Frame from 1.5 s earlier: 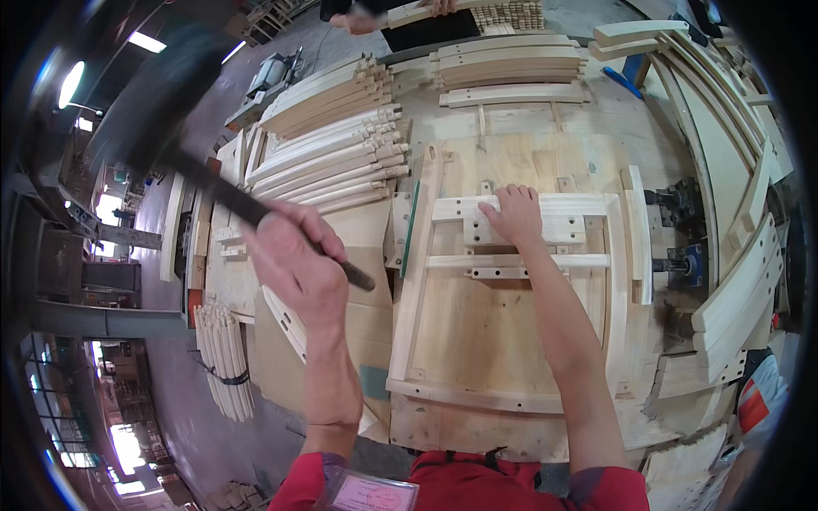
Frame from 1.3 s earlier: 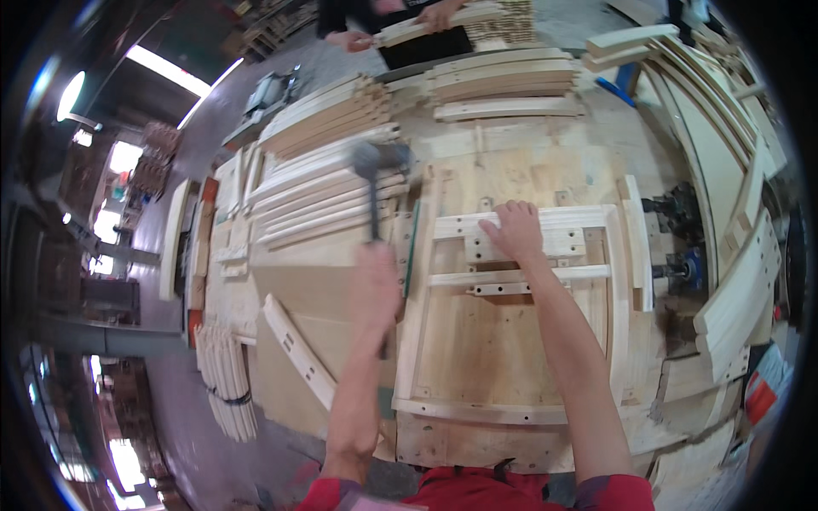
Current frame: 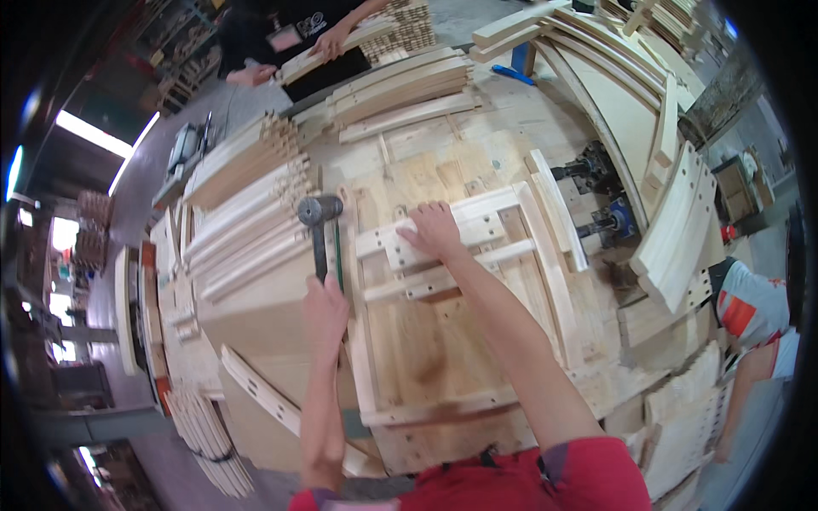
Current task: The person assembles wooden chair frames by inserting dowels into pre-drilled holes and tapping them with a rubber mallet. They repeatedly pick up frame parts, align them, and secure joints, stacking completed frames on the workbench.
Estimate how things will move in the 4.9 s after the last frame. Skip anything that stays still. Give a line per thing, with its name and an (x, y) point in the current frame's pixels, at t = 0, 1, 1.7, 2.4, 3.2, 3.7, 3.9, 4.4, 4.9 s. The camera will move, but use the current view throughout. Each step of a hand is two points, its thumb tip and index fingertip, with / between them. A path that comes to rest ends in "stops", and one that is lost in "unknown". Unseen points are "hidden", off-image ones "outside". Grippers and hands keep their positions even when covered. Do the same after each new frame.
black rubber mallet: (318, 230) (451, 431) (461, 438) (452, 438) stops
assembled wooden chair frame: (450, 266) (536, 151) (590, 44) (611, 47) stops
curved wooden side rail with slots: (284, 402) (284, 402) (284, 402) (277, 424) (343, 307) (338, 323) (338, 323) (338, 323) (349, 300)
curved wooden side rail with holes: hidden hidden hidden (710, 294) (564, 268) (551, 268) (564, 276) stops
thin wooden crossbar: hidden hidden (244, 300) (244, 300) (244, 300) (232, 291) (244, 277) (398, 288) (447, 279)
left hand: (333, 285)/(327, 296) (452, 472)/(452, 466) (478, 464)/(471, 465) (316, 464)/(318, 462) (371, 383)/(345, 359) (257, 280)/(243, 266) (261, 275)/(254, 262) (481, 338)/(487, 319) (369, 360)/(342, 338)
right hand: (398, 242)/(408, 224) (668, 322)/(669, 296) (690, 117)/(701, 132) (718, 341)/(711, 321) (563, 355)/(580, 337) (556, 354)/(588, 330) (567, 351)/(600, 328) (380, 318)/(375, 291) (399, 305)/(392, 286)

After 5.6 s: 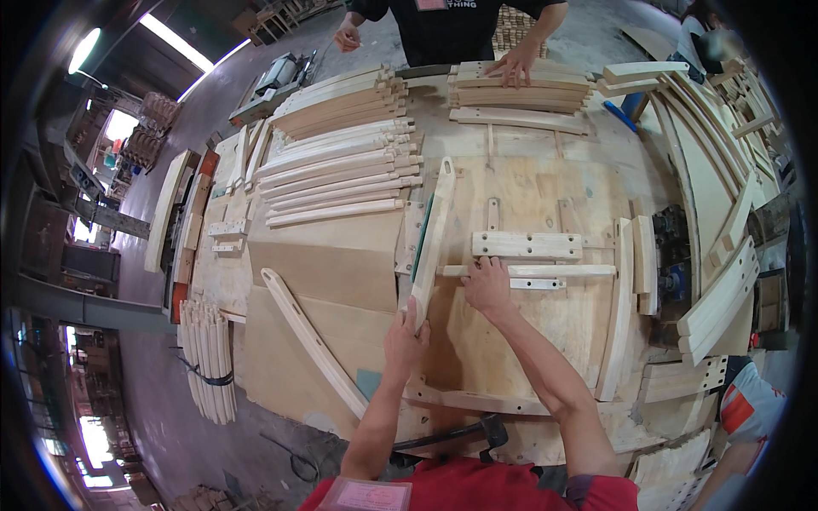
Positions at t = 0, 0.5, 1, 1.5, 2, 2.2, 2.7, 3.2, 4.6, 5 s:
curved wooden side rail with slots: (428, 255) (427, 254) (428, 249) (434, 253) (431, 249) (445, 236) (421, 256) (421, 256) (431, 252) (431, 245)
wide wooden slat with two holes: (519, 120) (519, 120) (512, 115) (540, 209) (535, 219) (549, 217) (548, 219) (535, 227) (520, 220) (523, 217)
left hand: (427, 322)/(412, 293) (425, 318)/(411, 289) (429, 311)/(412, 287) (426, 318)/(410, 289) (425, 326)/(408, 296) (468, 285)/(457, 257) (546, 220)/(540, 207) (540, 223)/(535, 214) (426, 314)/(408, 285) (426, 311)/(409, 280)
right hand: (466, 277)/(474, 268) (461, 271)/(463, 259) (529, 121)/(530, 104) (558, 223)/(551, 192) (535, 221)/(535, 208) (545, 219)/(546, 208) (608, 325)/(633, 313) (614, 333)/(637, 316) (486, 221)/(493, 209) (489, 220)/(496, 209)

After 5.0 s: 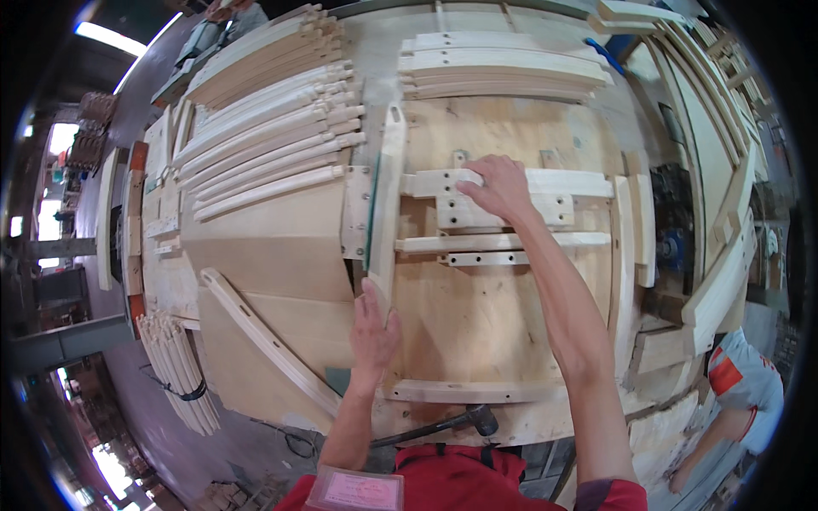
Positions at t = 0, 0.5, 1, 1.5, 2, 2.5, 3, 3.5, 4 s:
black rubber mallet: (452, 424) (452, 424) (452, 424) (452, 424) (452, 424) (452, 424) (463, 420) (408, 386) hidden
curved wooden side rail with slots: (385, 224) (405, 228) (402, 270) stops
curved wooden side rail with holes: (624, 275) (624, 275) (614, 261) (607, 257) (610, 261) (603, 260) (621, 275) stops
wide wooden slat with two holes: (507, 183) (540, 183) (515, 188) (515, 188) (515, 188) (515, 188) (522, 189) (507, 185) (524, 191)
left hand: (390, 312)/(363, 279) (400, 309)/(373, 276) (442, 306)/(424, 274) (585, 249)/(578, 231) (588, 256)/(580, 233) (586, 258)/(582, 232) (452, 440)/(446, 427) (409, 432)/(411, 415) (190, 459)/(206, 382)
right hand: (458, 187)/(466, 170) (487, 186)/(498, 158) (604, 293)/(629, 287) (596, 299)/(625, 281) (599, 303)/(625, 286) (591, 302)/(619, 288) (485, 193)/(504, 161) (461, 190)/(482, 171) (479, 190)/(497, 174)

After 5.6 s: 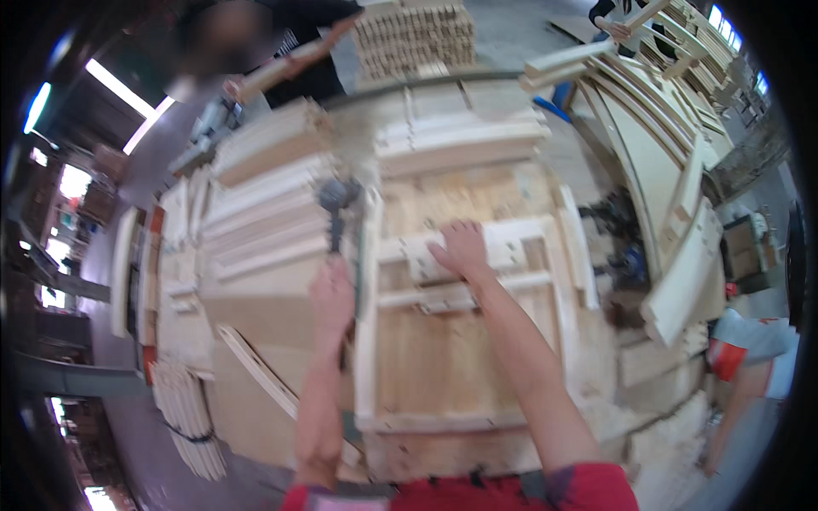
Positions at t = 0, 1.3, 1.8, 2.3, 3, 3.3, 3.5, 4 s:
black rubber mallet: (336, 217) (447, 465) (449, 459) (441, 462) stops
curved wooden side rail with slots: (368, 300) (367, 424) (427, 312) (600, 45) (569, 68) stops
curved wooden side rail with holes: (565, 300) (585, 344) (689, 308) (710, 173) (688, 194) stops
thin wooden crossbar: (463, 291) (480, 378) (697, 312) hidden (750, 360) stops
wide wooden slat with two holes: (460, 240) (470, 312) (672, 198) (696, 91) (656, 113) stops
curved wooden side rail with slots: (275, 390) (275, 390) (275, 390) (275, 390) (268, 405) (274, 402) (313, 369) (367, 296)
curved wooden side rail with holes: hidden (681, 296) (681, 296) (681, 296) (681, 296) (684, 301) (697, 312) (605, 327)
left hand: (339, 270)/(338, 278) (452, 502)/(443, 507) (470, 496)/(459, 503) (473, 490)/(464, 490) (295, 474)/(274, 478) (279, 464)/(274, 462) (320, 461)/(308, 451) (380, 377)/(357, 361)
right hand: (423, 246)/(436, 231) (593, 409)/(583, 396) (699, 367)/(683, 352) (719, 169)/(709, 161) (706, 311)/(704, 316) (665, 323)/(661, 316) (679, 329)/(673, 329) (579, 401)/(599, 379)

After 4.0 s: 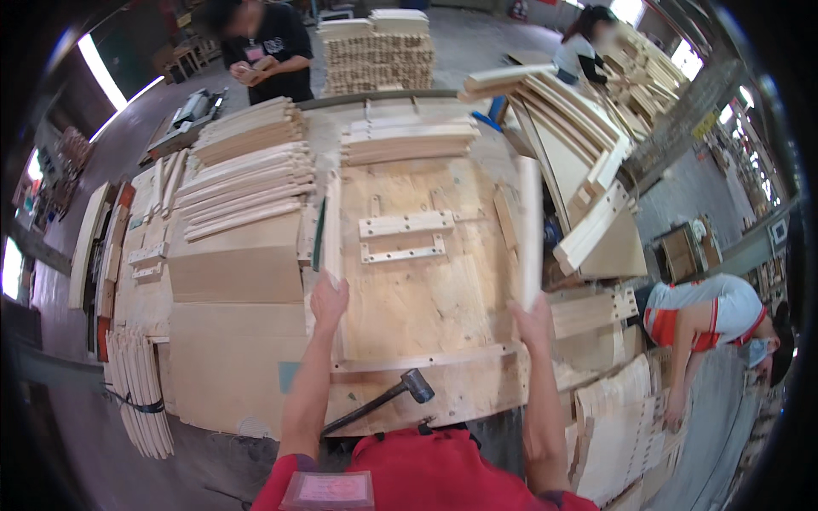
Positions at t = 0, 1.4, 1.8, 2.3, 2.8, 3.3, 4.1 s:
curved wooden side rail with holes: (530, 249) hidden (503, 237) stops
thin wooden crossbar: (243, 222) (231, 223) (332, 201) (424, 239) (418, 232) (408, 231) (415, 211)
left hand: (346, 280)/(328, 269) (327, 297)/(314, 274) (333, 284)/(320, 262) (342, 284)/(329, 262) (339, 281)/(326, 258) (334, 280)/(323, 258) (342, 274)/(331, 254)
right hand: (514, 304)/(530, 289) (265, 223)/(267, 219) (365, 222)/(361, 208) (422, 244)/(419, 236) (414, 237)/(415, 234) (360, 248)/(356, 238) (390, 143)/(391, 122)

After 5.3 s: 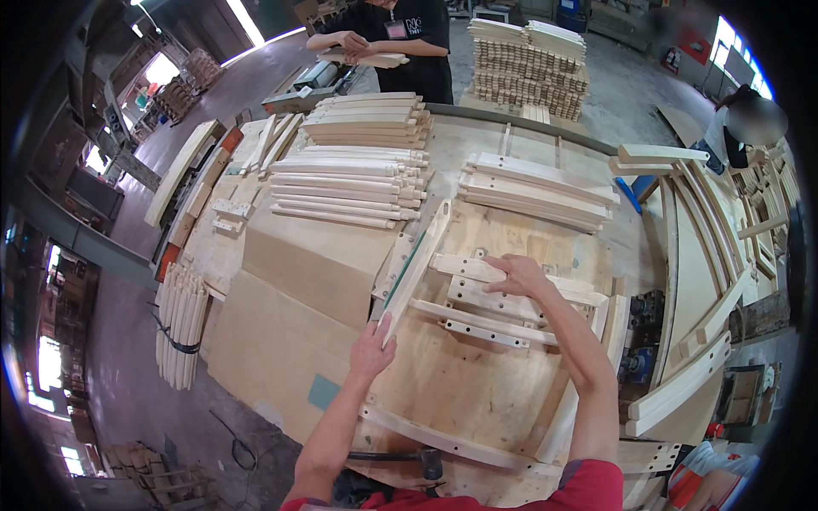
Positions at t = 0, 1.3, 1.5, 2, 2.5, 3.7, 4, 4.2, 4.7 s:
curved wooden side rail with holes: (591, 370) (591, 354) (589, 355) (580, 358) (577, 350) stops
thin wooden crossbar: (486, 323) (486, 323) (486, 323) (486, 323) (486, 323) (486, 323) (486, 323) (493, 303) (494, 309)
left hand: (394, 338)/(389, 311) (515, 275)/(509, 263) (514, 275)/(507, 264) (508, 271)/(501, 264) (511, 271)/(501, 264) (401, 345)/(384, 319) (463, 332)/(462, 309) (545, 333)/(550, 317) (552, 334)/(556, 323)
right hand: (485, 291)/(485, 259) (564, 393)/(591, 381) (567, 390)/(593, 379) (563, 393)/(590, 380) (560, 388)/(585, 377) (465, 284)/(488, 258) (506, 305)/(533, 289) (556, 363)/(585, 359) (557, 375)/(583, 369)

